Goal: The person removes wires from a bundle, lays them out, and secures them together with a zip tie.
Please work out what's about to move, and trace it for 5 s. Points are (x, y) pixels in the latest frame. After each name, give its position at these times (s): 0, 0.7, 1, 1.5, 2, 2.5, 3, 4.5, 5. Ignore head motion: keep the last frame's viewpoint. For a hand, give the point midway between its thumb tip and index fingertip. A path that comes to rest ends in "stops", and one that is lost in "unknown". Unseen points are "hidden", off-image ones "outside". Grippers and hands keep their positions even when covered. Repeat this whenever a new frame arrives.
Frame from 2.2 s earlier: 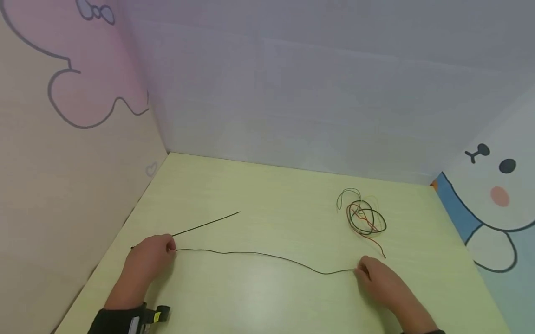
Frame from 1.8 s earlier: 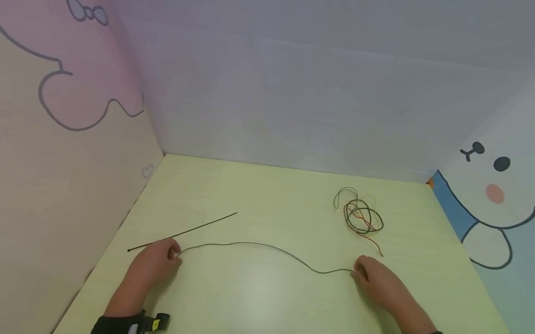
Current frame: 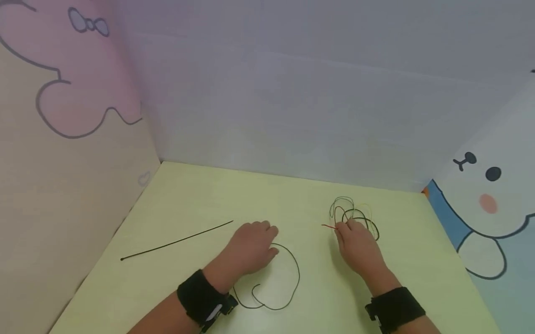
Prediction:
red wire: (339, 215) (307, 235) (303, 239) (315, 234) (318, 225) (306, 246) (309, 242) (264, 239) (265, 240)
left hand: (273, 243) (294, 261) (285, 261) (285, 261) (282, 247) (270, 240) (264, 242) (197, 239) (196, 248)
right hand: (335, 232) (304, 260) (305, 259) (308, 253) (309, 242) (307, 252) (316, 248) (331, 252) (334, 252)

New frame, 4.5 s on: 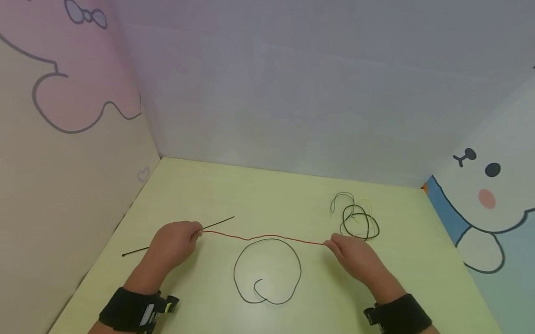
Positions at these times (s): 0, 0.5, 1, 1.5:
left hand: (198, 235) (198, 244) stops

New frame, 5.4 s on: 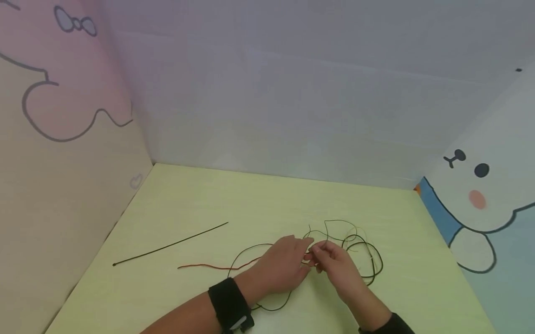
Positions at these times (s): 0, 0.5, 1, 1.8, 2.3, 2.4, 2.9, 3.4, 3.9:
thin green wire: (328, 232) (326, 224) (336, 236) (276, 242) (271, 240) (269, 239) (271, 268) (265, 258) (264, 257)
left hand: (310, 255) (297, 253) (285, 257) (221, 241) (190, 243) (190, 242) (193, 261) (196, 265) (202, 263)
right hand: (311, 249) (309, 247) (302, 258) (331, 252) (352, 249) (354, 247) (358, 276) (353, 282) (359, 276)

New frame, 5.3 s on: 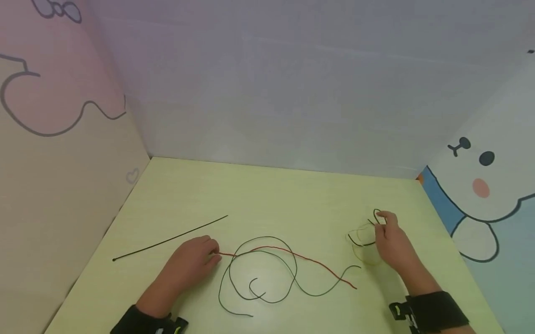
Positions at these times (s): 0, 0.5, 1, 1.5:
thick black wire: (371, 230) (365, 236) (353, 229) (344, 237)
left hand: (216, 257) (239, 251) (296, 248) (342, 228)
right hand: (374, 218) (371, 219) (375, 223) (357, 229)

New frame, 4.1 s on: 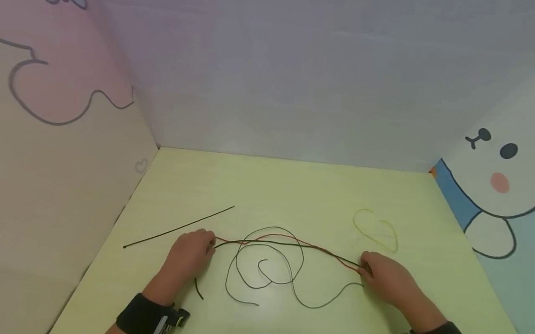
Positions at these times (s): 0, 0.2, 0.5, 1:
right hand: (359, 272) (361, 269) (374, 244) (374, 237)

